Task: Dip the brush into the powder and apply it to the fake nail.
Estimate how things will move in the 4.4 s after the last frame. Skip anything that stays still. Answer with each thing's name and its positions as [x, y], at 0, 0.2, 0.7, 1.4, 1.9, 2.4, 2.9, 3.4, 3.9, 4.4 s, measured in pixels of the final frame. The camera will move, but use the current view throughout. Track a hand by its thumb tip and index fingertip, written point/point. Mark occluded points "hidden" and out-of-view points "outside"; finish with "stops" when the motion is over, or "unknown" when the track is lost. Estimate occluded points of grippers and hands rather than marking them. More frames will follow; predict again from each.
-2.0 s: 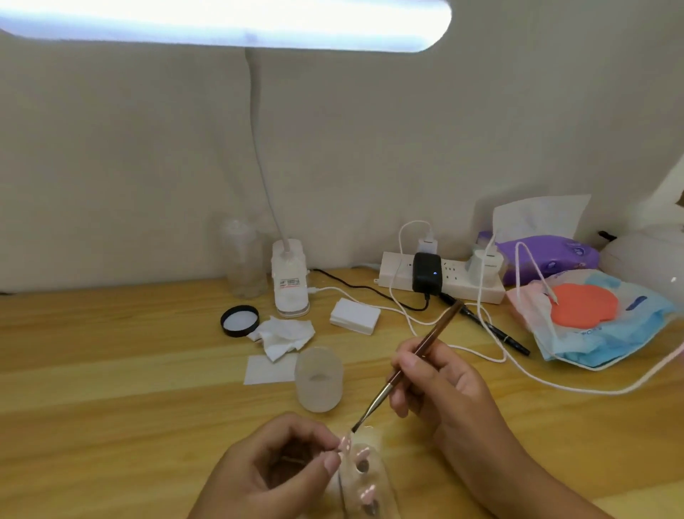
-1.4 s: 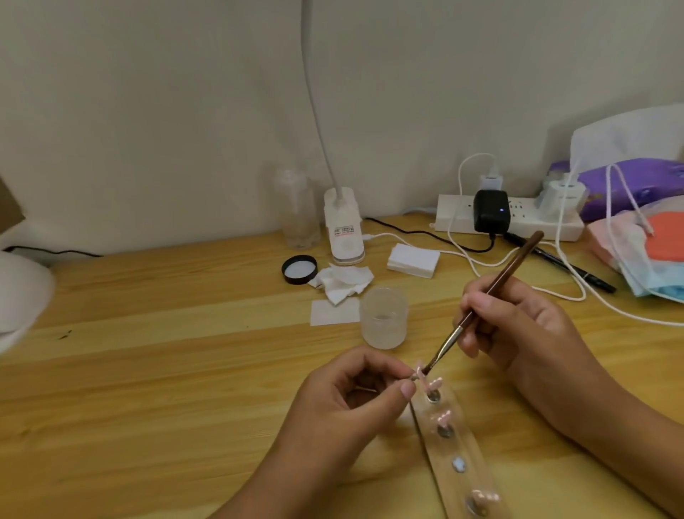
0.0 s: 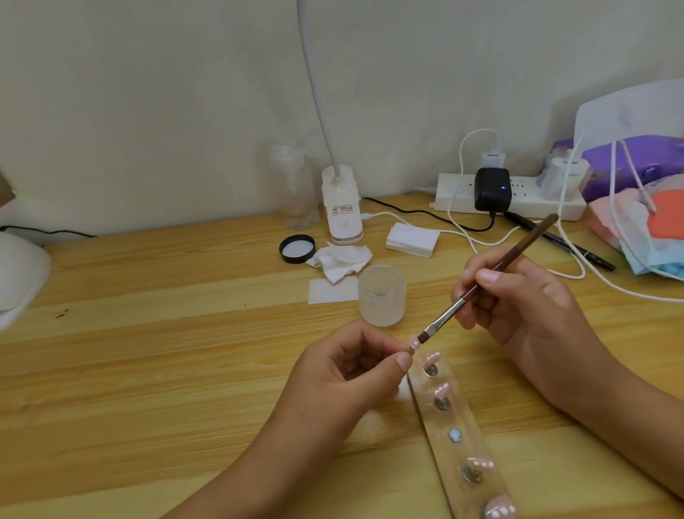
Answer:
brown-handled nail brush: [487, 278] [484, 279] [493, 258] [479, 270] [477, 276] [481, 273] [481, 273] [490, 262] stops
pink dotted fake nail on metal peg: [415, 344] [408, 341] [411, 338] [414, 349] [415, 354] [417, 355] [407, 345] [396, 330] [474, 439] [461, 427]
left hand: [413, 362]/[416, 364] [409, 358]/[411, 362] [409, 357]/[415, 350] [411, 362]/[415, 360] [413, 366]/[415, 366] [413, 368]/[414, 367] [411, 361]/[410, 361] [401, 355]/[401, 351] [474, 445]/[459, 437] [467, 474]/[471, 463]
right hand: [476, 279]/[467, 284] [467, 282]/[456, 284] [476, 271]/[459, 263] [463, 279]/[454, 278] [458, 284]/[458, 285] [464, 281]/[462, 284] [463, 278]/[462, 280] [471, 274]/[457, 267] [476, 263]/[461, 263] [477, 266]/[462, 260]

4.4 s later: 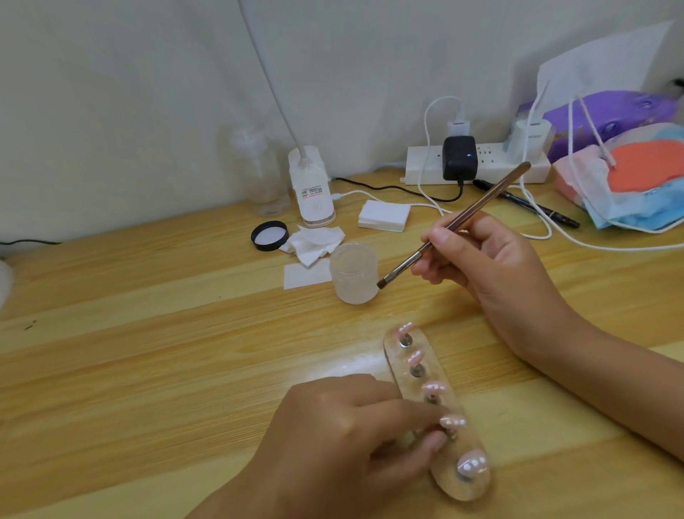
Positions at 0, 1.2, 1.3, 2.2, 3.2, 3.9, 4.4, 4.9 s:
brown-handled nail brush: [454, 225] [468, 225] [464, 231] [443, 261] [477, 223] [477, 255] [470, 225] [455, 240]
frosted plastic jar: [355, 273] [355, 273] [355, 273] [373, 274] [353, 273] [353, 271] [348, 270] [348, 270]
pink dotted fake nail on metal peg: [452, 423] [318, 280] [313, 280] [321, 279] [320, 276] [320, 275] [351, 287] [364, 295]
left hand: [441, 433]/[445, 422] [316, 278]/[337, 278] [318, 277]/[334, 280] [329, 287]/[346, 293] [330, 286]/[346, 287] [329, 286]/[347, 287] [366, 310]/[372, 299] [366, 317]/[367, 308]
right hand: [440, 233]/[427, 229] [444, 231]/[434, 224] [430, 240]/[425, 231] [412, 271]/[399, 282] [460, 223]/[440, 229] [453, 263]/[435, 274] [468, 221]/[435, 225] [448, 238]/[437, 247]

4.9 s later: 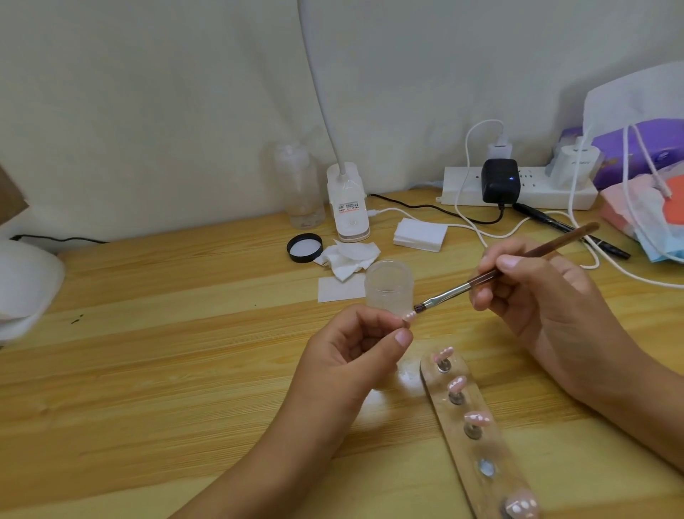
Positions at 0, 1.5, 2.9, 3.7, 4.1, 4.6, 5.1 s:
brown-handled nail brush: [506, 266] [509, 266] [494, 258] [486, 273] [491, 267] [494, 262] [506, 249]
pink dotted fake nail on metal peg: [409, 317] [401, 316] [410, 328] [420, 347] [424, 346] [424, 347] [427, 334]
left hand: [409, 339]/[411, 330] [413, 337]/[406, 337] [402, 337]/[416, 339] [413, 349]/[422, 358] [415, 350]/[422, 362] [415, 351]/[422, 365] [418, 339]/[436, 345]
right hand: [496, 264]/[486, 273] [498, 257]/[490, 272] [488, 257]/[474, 262] [479, 271]/[466, 280] [483, 261]/[470, 272] [480, 260]/[470, 270] [492, 251]/[481, 253]

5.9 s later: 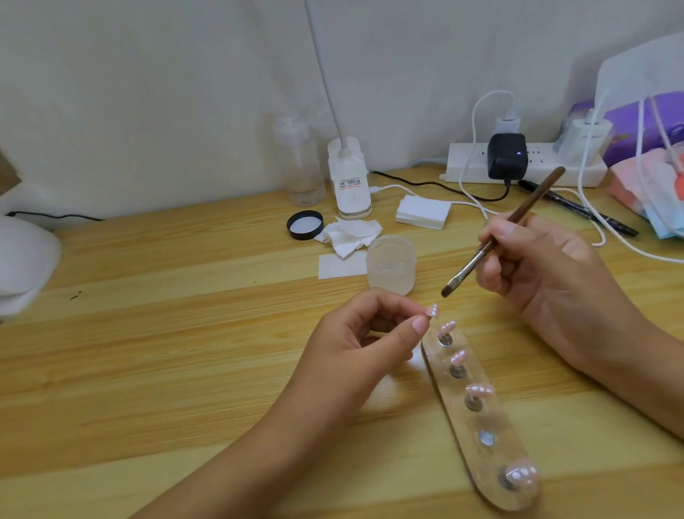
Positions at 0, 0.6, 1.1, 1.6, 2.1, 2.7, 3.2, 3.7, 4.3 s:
brown-handled nail brush: [503, 231] [492, 241] [497, 240] [497, 237] [509, 225] [510, 226] [510, 227] [523, 218] [526, 223]
pink dotted fake nail on metal peg: [432, 311] [434, 320] [435, 320] [436, 317] [422, 302] [507, 428] [495, 427] stops
large pink dotted fake nail on metal peg: [519, 472] [519, 472] [519, 472] [519, 472] [519, 472] [519, 472] [522, 472] [534, 502] [359, 250]
left hand: [427, 325]/[433, 323] [431, 328]/[437, 326] [433, 329]/[436, 329] [430, 329]/[435, 331] [425, 320]/[431, 314] [496, 409]/[475, 409] [491, 438]/[474, 434] [498, 438]/[501, 451] [368, 269]/[372, 266]
right hand: [491, 226]/[485, 237] [488, 240]/[469, 250] [490, 236]/[478, 246] [490, 239]/[472, 243] [498, 224]/[483, 233] [499, 221]/[486, 228] [497, 223]/[481, 231] [490, 224]/[479, 220] [491, 234]/[486, 225]

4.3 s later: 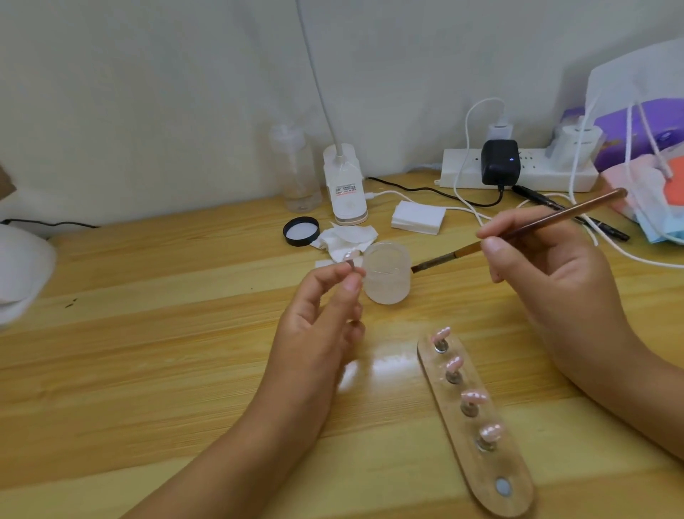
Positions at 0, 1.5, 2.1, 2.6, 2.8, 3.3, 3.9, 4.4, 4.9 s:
brown-handled nail brush: [518, 230] [505, 245] [534, 237] [513, 243] [526, 236] [497, 231] [517, 220] [497, 243] [490, 250]
large pink dotted fake nail on metal peg: [354, 258] [364, 264] [356, 261] [356, 263] [358, 263] [358, 263] [379, 280] [405, 303] [414, 310]
left hand: [363, 276]/[368, 273] [372, 282]/[385, 278] [367, 281]/[379, 277] [368, 282]/[379, 281] [368, 282]/[379, 281] [368, 282]/[381, 281] [387, 309]/[384, 305] [406, 323]/[415, 313] [419, 323]/[427, 314]
right hand: [484, 241]/[479, 232] [483, 254]/[459, 256] [515, 246]/[488, 252] [504, 252]/[478, 260] [517, 245]/[490, 252] [491, 230]/[469, 226] [509, 220]/[502, 214] [495, 237]/[481, 230] [490, 244]/[483, 245]

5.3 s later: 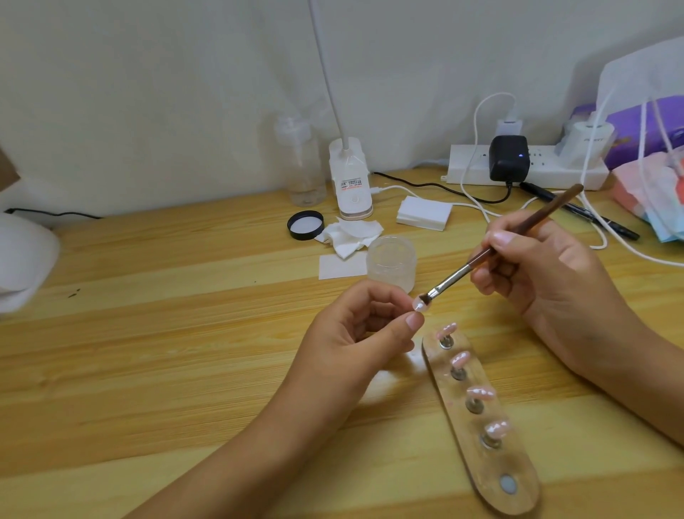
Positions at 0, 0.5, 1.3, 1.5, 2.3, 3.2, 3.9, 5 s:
brown-handled nail brush: [501, 243] [530, 233] [530, 232] [541, 221] [503, 252] [541, 228] [513, 246] [517, 248]
frosted plastic jar: [391, 263] [391, 263] [391, 263] [391, 263] [414, 269] [390, 265] stops
large pink dotted fake nail on metal peg: [420, 305] [417, 296] [422, 303] [398, 283] [375, 268] [361, 268] [408, 296] [409, 297]
left hand: [422, 320]/[424, 314] [425, 318]/[418, 310] [424, 323]/[428, 324] [403, 301]/[410, 294] [382, 281]/[393, 271] [369, 280]/[379, 275] [411, 311]/[419, 308] [420, 319]/[416, 322]
right hand: [494, 237]/[490, 239] [511, 232]/[504, 225] [495, 229]/[497, 228] [507, 217]/[500, 216] [476, 259]/[451, 263] [517, 231]/[500, 232] [503, 239]/[494, 249] [503, 240]/[491, 251]

